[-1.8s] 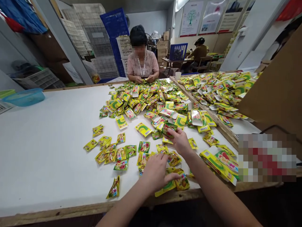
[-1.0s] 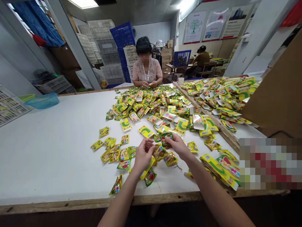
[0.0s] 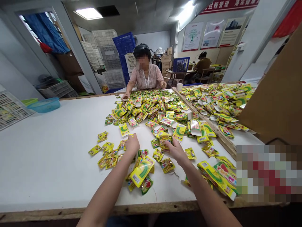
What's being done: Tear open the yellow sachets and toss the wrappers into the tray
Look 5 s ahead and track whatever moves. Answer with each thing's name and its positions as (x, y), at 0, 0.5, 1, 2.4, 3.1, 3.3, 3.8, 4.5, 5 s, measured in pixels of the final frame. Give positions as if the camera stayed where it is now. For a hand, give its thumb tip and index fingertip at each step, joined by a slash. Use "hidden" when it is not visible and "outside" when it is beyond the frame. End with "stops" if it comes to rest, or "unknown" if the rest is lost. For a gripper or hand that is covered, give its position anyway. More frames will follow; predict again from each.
yellow-green snack box: (132, 137) (143, 148) (146, 158) hidden hidden hidden hidden hidden hidden
bunch of small sachets: (165, 141) (166, 137) (153, 153) hidden hidden hidden hidden hidden hidden
small green sachet: (129, 158) (129, 158) (129, 158) (129, 158) (120, 144) (120, 146) (139, 154) (163, 135) (179, 128)
small yellow sachet: hidden hidden hidden (136, 164) (136, 164) (138, 167) (149, 147) (165, 132) (181, 124)
left hand: (136, 144)/(135, 136) (148, 153)/(138, 141) (148, 163)/(148, 152) (116, 146)/(117, 143) (118, 147)/(119, 142) (118, 146)/(117, 144) (139, 150)/(139, 151) (156, 143)/(156, 135) (153, 141)/(152, 133)
right hand: (164, 140)/(163, 138) (166, 138)/(165, 136) (153, 154)/(150, 149) unknown

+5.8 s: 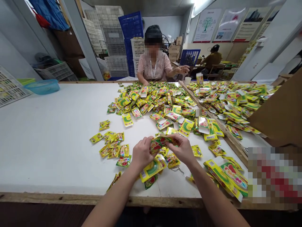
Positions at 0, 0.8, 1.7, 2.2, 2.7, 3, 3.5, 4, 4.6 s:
yellow-green snack box: (156, 146) (158, 152) (156, 148) (155, 145) (156, 144) (157, 144) (157, 142) (213, 88) hidden
small green sachet: (145, 148) (145, 148) (145, 148) (145, 148) (145, 148) (145, 148) (145, 148) (145, 148) (144, 141)
left hand: (158, 149)/(154, 140) (160, 158)/(158, 146) (153, 154)/(153, 142) (154, 143)/(151, 138) (154, 144)/(150, 138) (152, 141)/(151, 139) (155, 141)/(151, 136) (146, 138)/(146, 132) (146, 144)/(147, 142)
right hand: (166, 142)/(164, 137) (161, 141)/(163, 139) (154, 151)/(152, 154) (159, 144)/(154, 144) (161, 147)/(155, 145) (159, 143)/(158, 141) (160, 143)/(159, 141) (209, 99)/(208, 101) (162, 150)/(159, 149)

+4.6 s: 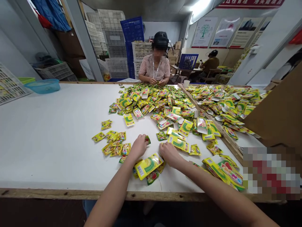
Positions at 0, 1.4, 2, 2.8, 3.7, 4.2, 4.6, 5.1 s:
yellow-green snack box: hidden (160, 133) (161, 144) (161, 141) hidden hidden hidden hidden
yellow-green snack box: hidden hidden (162, 127) (162, 127) (162, 127) (162, 127) (163, 126) (152, 134)
small green sachet: (147, 139) (182, 126) (169, 137) hidden hidden hidden hidden hidden
small yellow sachet: (163, 146) (189, 125) (172, 132) hidden hidden hidden hidden hidden
small yellow sachet: (126, 149) (126, 149) (126, 149) (126, 149) (128, 147) (147, 139) (178, 130) (184, 126)
small green sachet: (161, 136) hidden hidden hidden (160, 138) (160, 139) (180, 129) (186, 125)
left hand: (148, 143)/(149, 141) (155, 139)/(154, 128) (161, 150)/(160, 140) (162, 143)/(158, 137) (127, 152)/(128, 143) (146, 136)/(143, 139) (163, 128)/(160, 130) (150, 140)/(149, 131)
right hand: (163, 149)/(160, 148) (185, 128)/(184, 125) (169, 138)/(170, 134) (162, 143)/(163, 139) (162, 142)/(158, 139) (160, 136)/(156, 137) (171, 132)/(171, 132) (184, 125)/(183, 125)

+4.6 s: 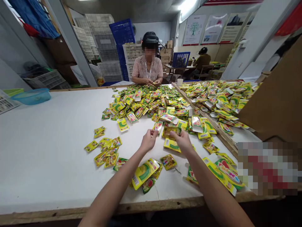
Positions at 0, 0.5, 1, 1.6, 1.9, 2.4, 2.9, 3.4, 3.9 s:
yellow-green snack box: (157, 128) (147, 137) (148, 149) (151, 151) (152, 151) (150, 145) (210, 83) hidden hidden
small yellow sachet: (171, 132) (177, 128) (160, 142) (156, 144) hidden hidden hidden hidden hidden
small green sachet: (173, 131) (178, 126) (163, 140) (158, 143) hidden hidden hidden hidden hidden
small green sachet: (120, 164) (120, 164) (120, 164) (120, 164) (120, 164) (120, 164) (122, 167) (126, 164) (160, 151)
small yellow sachet: (168, 162) (168, 162) (168, 162) (168, 162) (168, 162) (168, 162) (168, 162) (167, 156) (162, 147)
left hand: (157, 131)/(154, 134) (145, 145)/(143, 135) (150, 149)/(145, 144) (153, 152)/(147, 146) (152, 154)/(148, 145) (148, 143)/(146, 141) (125, 164)/(121, 155) (127, 160)/(127, 157) (156, 143)/(154, 148)
right hand: (164, 135)/(164, 134) (176, 127)/(176, 127) (160, 143)/(161, 144) (156, 145)/(158, 146) (148, 154)/(150, 156) (155, 145)/(158, 137) (195, 117)/(203, 109) (167, 157)/(164, 155) (160, 144)/(157, 146)

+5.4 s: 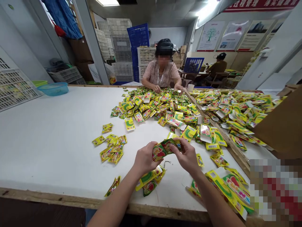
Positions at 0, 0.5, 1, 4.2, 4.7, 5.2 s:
heap of yellow boxes and sachets: (176, 120) (176, 120) (176, 120) (157, 132) (158, 141) (165, 147)
left hand: (161, 158)/(157, 146) (160, 160)/(161, 149) (163, 158)/(160, 146) (156, 163)/(154, 143) (133, 146)/(131, 140) (144, 147)/(141, 142)
right hand: (170, 145)/(171, 141) (167, 154)/(165, 152) (170, 148)/(172, 146) (150, 129)/(150, 126) (160, 127)/(155, 128) (155, 141)/(154, 140)

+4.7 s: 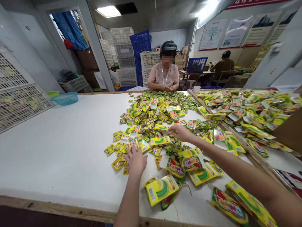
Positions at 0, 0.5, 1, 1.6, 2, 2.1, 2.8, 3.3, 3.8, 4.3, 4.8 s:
yellow-green snack box: (160, 141) (160, 141) (160, 141) (163, 140) (173, 148) (178, 160) (178, 167) (178, 163) hidden hidden hidden
heap of yellow boxes and sachets: (172, 150) (180, 157) stops
pair of small sachets: hidden (161, 154) (178, 162) (198, 148) (204, 148) (205, 151) (185, 159) hidden hidden hidden hidden
small yellow sachet: hidden hidden hidden hidden hidden hidden hidden hidden (159, 169) (156, 165) (167, 162)
small green sachet: hidden hidden hidden hidden hidden hidden hidden hidden (165, 148) (163, 146) (170, 158)
left hand: (146, 154)/(143, 148) (157, 155)/(153, 150) (171, 164)/(176, 161) (165, 144)/(163, 138) (174, 153)/(167, 141) (183, 166)/(172, 149) (183, 170)/(175, 158) (177, 171)/(172, 154) (151, 149)/(150, 145) (156, 168)/(155, 161) (170, 164)/(164, 150)
right hand: (171, 135)/(167, 135) (167, 149)/(166, 147) (179, 158)/(179, 156) (196, 145)/(195, 146) (204, 148)/(201, 145) (202, 153)/(201, 149) (184, 160)/(188, 160) (175, 166)/(177, 158) (239, 123)/(243, 116) (161, 149)/(161, 141) (169, 157)/(169, 159)

